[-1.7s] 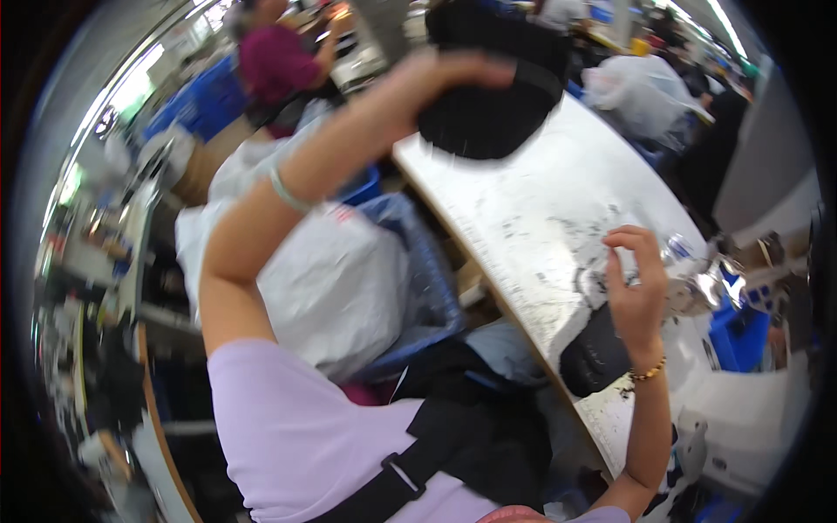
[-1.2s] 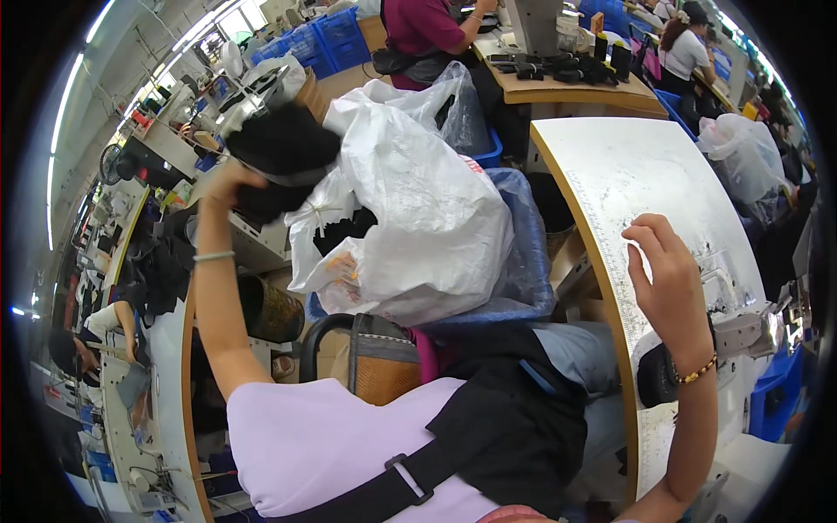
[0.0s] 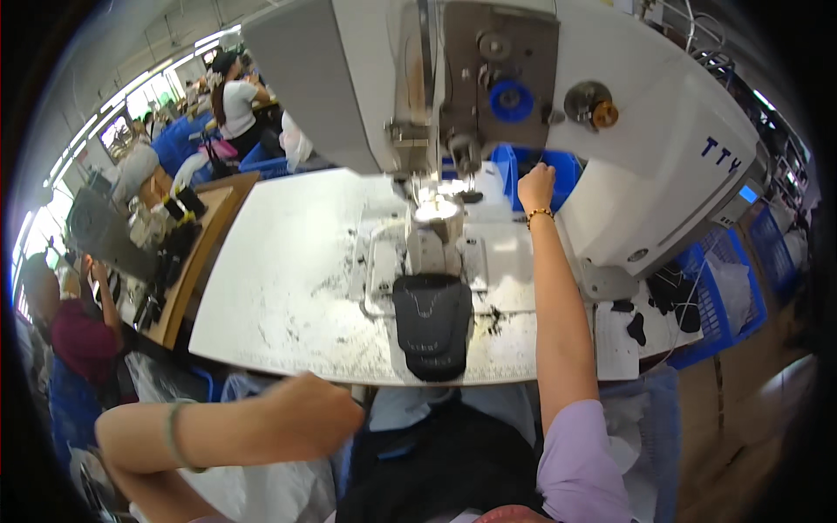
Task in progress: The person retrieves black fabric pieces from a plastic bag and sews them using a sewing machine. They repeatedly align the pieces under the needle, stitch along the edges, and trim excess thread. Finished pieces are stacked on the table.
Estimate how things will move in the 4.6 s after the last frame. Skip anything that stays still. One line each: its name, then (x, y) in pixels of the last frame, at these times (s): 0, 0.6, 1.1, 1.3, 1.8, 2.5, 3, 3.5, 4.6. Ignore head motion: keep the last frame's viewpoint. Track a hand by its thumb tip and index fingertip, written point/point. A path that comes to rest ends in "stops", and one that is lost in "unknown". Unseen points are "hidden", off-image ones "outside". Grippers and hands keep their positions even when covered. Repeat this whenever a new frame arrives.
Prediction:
stack of small black T-shaped patches: hidden hidden (493, 248) (493, 266) (499, 283) (489, 251) (472, 229) stops
white elastic band: hidden hidden (519, 267) (514, 282) (523, 306) hidden hidden hidden hidden
black mesh shoe tongue: (432, 318) (432, 318) (432, 318) (432, 318) (432, 318) (432, 318) (432, 318) (435, 327) (431, 294)
small black T-shaped patch: hidden hidden hidden hidden hidden hidden (497, 265) (499, 263) (427, 266)
left hand: (328, 435)/(325, 427) (450, 307)/(460, 328) (494, 267)/(498, 272) (492, 284)/(489, 282) (482, 320)/(483, 297) (483, 284)/(480, 278) (408, 308)/(391, 278) (417, 310)/(399, 278) (425, 269)/(431, 262)
right hand: (531, 175)/(537, 169) (533, 157)/(548, 149) (508, 304)/(509, 287) (516, 301)/(527, 288) (528, 281)/(538, 276) (514, 274)/(506, 267) (510, 258)/(514, 243) (515, 264)/(515, 252) (441, 267)/(463, 261)

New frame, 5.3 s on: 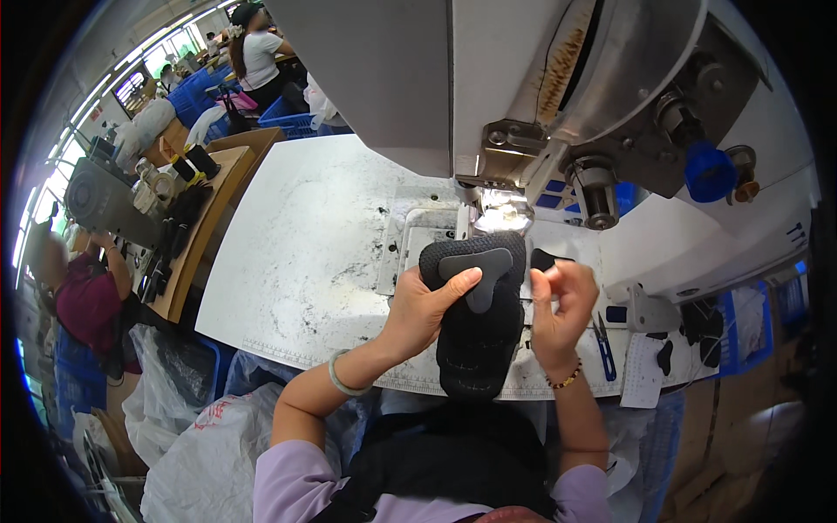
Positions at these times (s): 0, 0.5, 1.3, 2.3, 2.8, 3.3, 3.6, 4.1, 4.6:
black mesh shoe tongue: (479, 294) (454, 268) (478, 248) (478, 233) (480, 236) (478, 228) (478, 227) (465, 233) (477, 234)
small black T-shaped patch: (479, 273) (438, 240) (462, 218) (461, 217) (457, 217) (441, 216) (440, 222) (442, 233) (460, 241)
left hand: (473, 275)/(480, 266) (436, 231)/(447, 227) (458, 205)/(467, 200) (461, 206)/(467, 192) (454, 214)/(461, 198) (461, 214)/(466, 208) (464, 217)/(469, 213) (449, 213)/(455, 208) (463, 222)/(464, 216)
right hand: (531, 276)/(550, 268) (490, 283)/(469, 262) (477, 273)/(486, 235) (503, 259)/(487, 240) (527, 266)/(502, 244) (507, 261)/(488, 244) (524, 255)/(504, 238) (529, 244)/(521, 234) (524, 249)/(520, 256)

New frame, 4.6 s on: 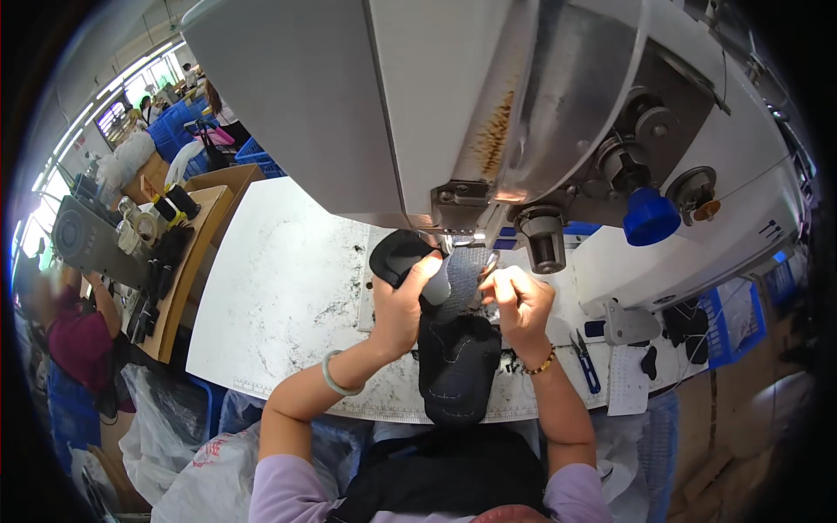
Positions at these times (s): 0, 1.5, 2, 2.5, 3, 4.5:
small black T-shaped patch: (430, 277) (460, 275) (449, 264) (435, 259) hidden (439, 286)
left hand: (431, 259)/(432, 253) (427, 302)/(447, 280) (424, 278)/(441, 261) (416, 260)/(428, 250) (419, 265)/(433, 254) (416, 300)/(440, 265)
right hand: (493, 279)/(490, 286) (489, 292)/(476, 285) (477, 289)/(462, 277) (465, 289)/(460, 274) (465, 284)/(464, 267) (455, 304)/(460, 294)

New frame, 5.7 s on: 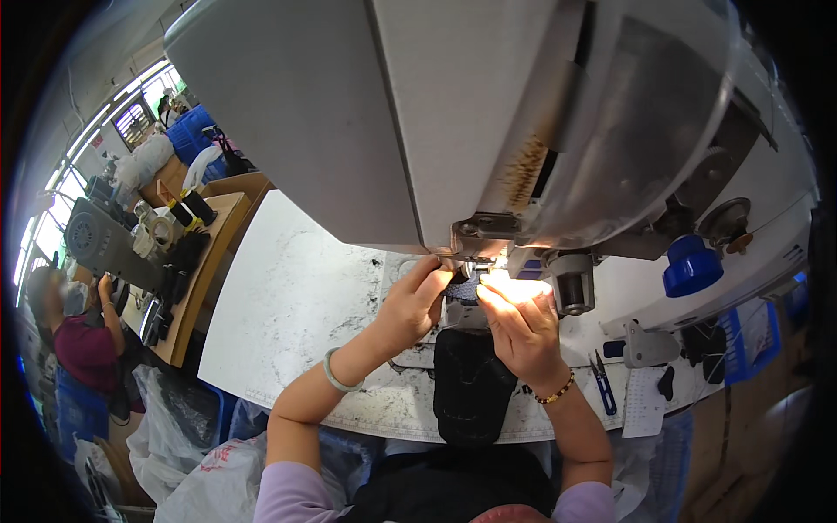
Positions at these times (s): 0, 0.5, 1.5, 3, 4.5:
black mesh shoe tongue: (462, 288) (466, 287) (426, 313) (473, 307) (337, 293)
small black T-shaped patch: hidden hidden (428, 289) (438, 274) hidden
left hand: (440, 286)/(454, 267) (422, 290)/(452, 272) (439, 274)/(452, 258) (464, 282)/(462, 264) (380, 306)/(362, 279)
right hand: (487, 310)/(482, 296) (487, 303)/(486, 288) (475, 321)/(465, 305) (520, 307)/(501, 296) (555, 315)/(558, 296)

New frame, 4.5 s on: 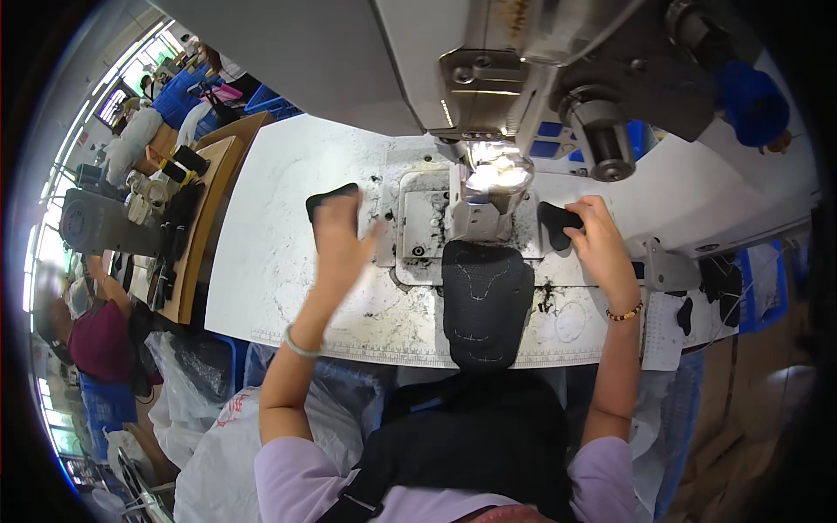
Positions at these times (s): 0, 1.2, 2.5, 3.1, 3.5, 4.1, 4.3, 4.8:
black mesh shoe tongue: (485, 298) (478, 266) (445, 239) (471, 213) (477, 212) (465, 204) (468, 199) (469, 198)
small black T-shaped patch: (558, 222) (479, 238) (426, 209) (451, 176) (457, 181) (448, 177) stops
left hand: (382, 224)/(360, 197) (478, 244)/(484, 239) (421, 198)/(434, 195) (446, 165)/(453, 155) (455, 175)/(464, 172) (450, 162)/(460, 153) (445, 159)/(457, 152) (442, 161)/(452, 155)
right hand: (569, 230)/(571, 209) (501, 239)/(531, 225) (474, 255)/(451, 231) (485, 236)/(477, 194) (500, 234)/(488, 196) (517, 235)/(478, 192) (526, 227)/(492, 195) (533, 222)/(504, 193)

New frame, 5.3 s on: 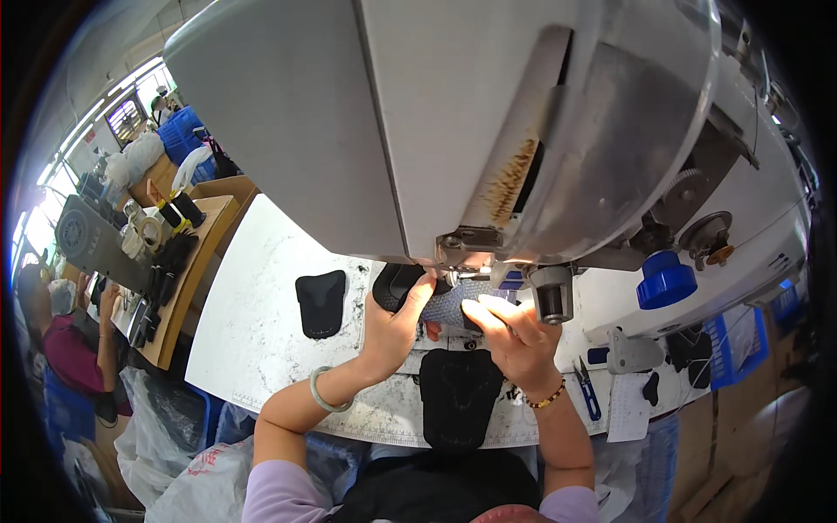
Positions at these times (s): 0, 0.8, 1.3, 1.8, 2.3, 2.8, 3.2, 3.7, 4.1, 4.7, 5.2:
black mesh shoe tongue: (445, 297) (437, 301) (440, 304) (442, 303) (459, 303) (454, 303) (450, 300) (446, 293) (454, 293) (456, 289) (424, 307)
small black T-shaped patch: (413, 284) (418, 303) (436, 303) (433, 300) (461, 313) (464, 301) (447, 291) (439, 287) (445, 287) (458, 288) (413, 307)
left hand: (427, 277)/(438, 277) (405, 287)/(418, 288) (439, 289)/(439, 279) (393, 304)/(393, 288) (440, 326)/(455, 309) (435, 318)/(456, 305) (420, 300)/(443, 289) (423, 288)/(430, 279) (422, 295)/(440, 284) (428, 312)/(446, 294) (416, 313)/(436, 285)
right hand: (489, 323)/(470, 311) (502, 301)/(496, 290) (526, 275)/(520, 264) (465, 320)/(464, 329) (497, 321)/(500, 311) (496, 319)/(483, 309) (475, 319)/(462, 308) (471, 311)/(468, 293) (469, 315)/(472, 300) (474, 311)/(473, 297) (476, 301)/(475, 283)

